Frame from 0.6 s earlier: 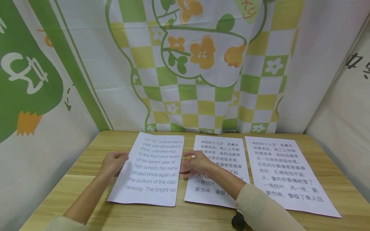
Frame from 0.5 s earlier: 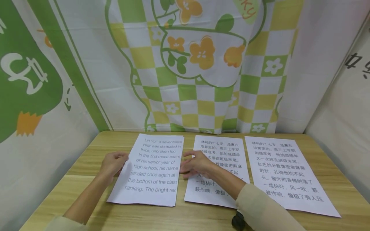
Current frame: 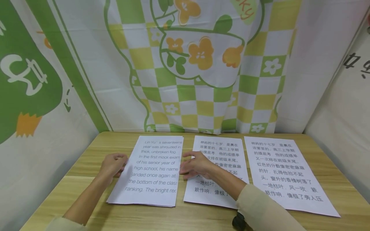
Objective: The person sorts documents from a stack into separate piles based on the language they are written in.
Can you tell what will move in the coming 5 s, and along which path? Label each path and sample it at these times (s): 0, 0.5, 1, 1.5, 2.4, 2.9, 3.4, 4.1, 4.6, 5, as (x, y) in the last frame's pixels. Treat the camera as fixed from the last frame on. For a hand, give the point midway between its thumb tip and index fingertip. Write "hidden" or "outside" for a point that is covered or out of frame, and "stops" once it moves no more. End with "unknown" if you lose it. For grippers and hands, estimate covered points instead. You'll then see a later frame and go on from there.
left hand: (123, 157) (131, 156) (160, 158) (176, 161) (182, 160) (181, 159) (180, 159) (184, 163) (184, 167) (184, 166)
right hand: (177, 161) (177, 162) (198, 163) (226, 160) (244, 159) (243, 159) (244, 159) (242, 160) stops

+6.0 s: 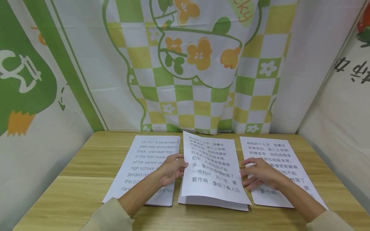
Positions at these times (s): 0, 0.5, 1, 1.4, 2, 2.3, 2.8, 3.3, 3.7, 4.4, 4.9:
white sheet with Chinese text: (213, 167) (213, 170) (211, 174) (214, 173) (224, 172) (232, 171) (243, 172) (254, 168) (263, 171) (276, 172) (280, 171)
left hand: (183, 159) (182, 166) (183, 169) (183, 168) (190, 167) (197, 166) (210, 165) (220, 162) (227, 161) (242, 168) (244, 168)
right hand: (234, 167) (235, 167) (231, 167) (234, 168) (244, 166) (251, 165) (262, 164) (271, 162) (278, 163) (291, 163) (296, 163)

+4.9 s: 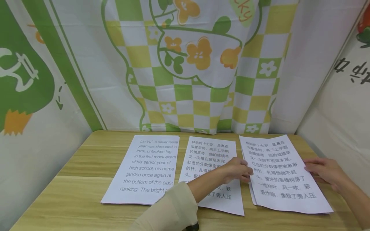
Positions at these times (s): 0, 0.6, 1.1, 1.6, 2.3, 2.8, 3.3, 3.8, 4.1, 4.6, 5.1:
left hand: (243, 168) (244, 168) (236, 167) (209, 165) (180, 155) (174, 156) stops
right hand: (296, 163) (297, 164) (273, 163) (245, 165) (238, 162) stops

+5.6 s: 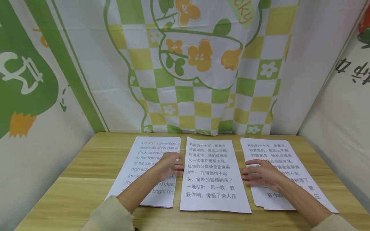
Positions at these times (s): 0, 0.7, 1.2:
white sheet with Chinese text: (213, 173) (219, 179) (222, 177)
left hand: (177, 156) (186, 169) (188, 167)

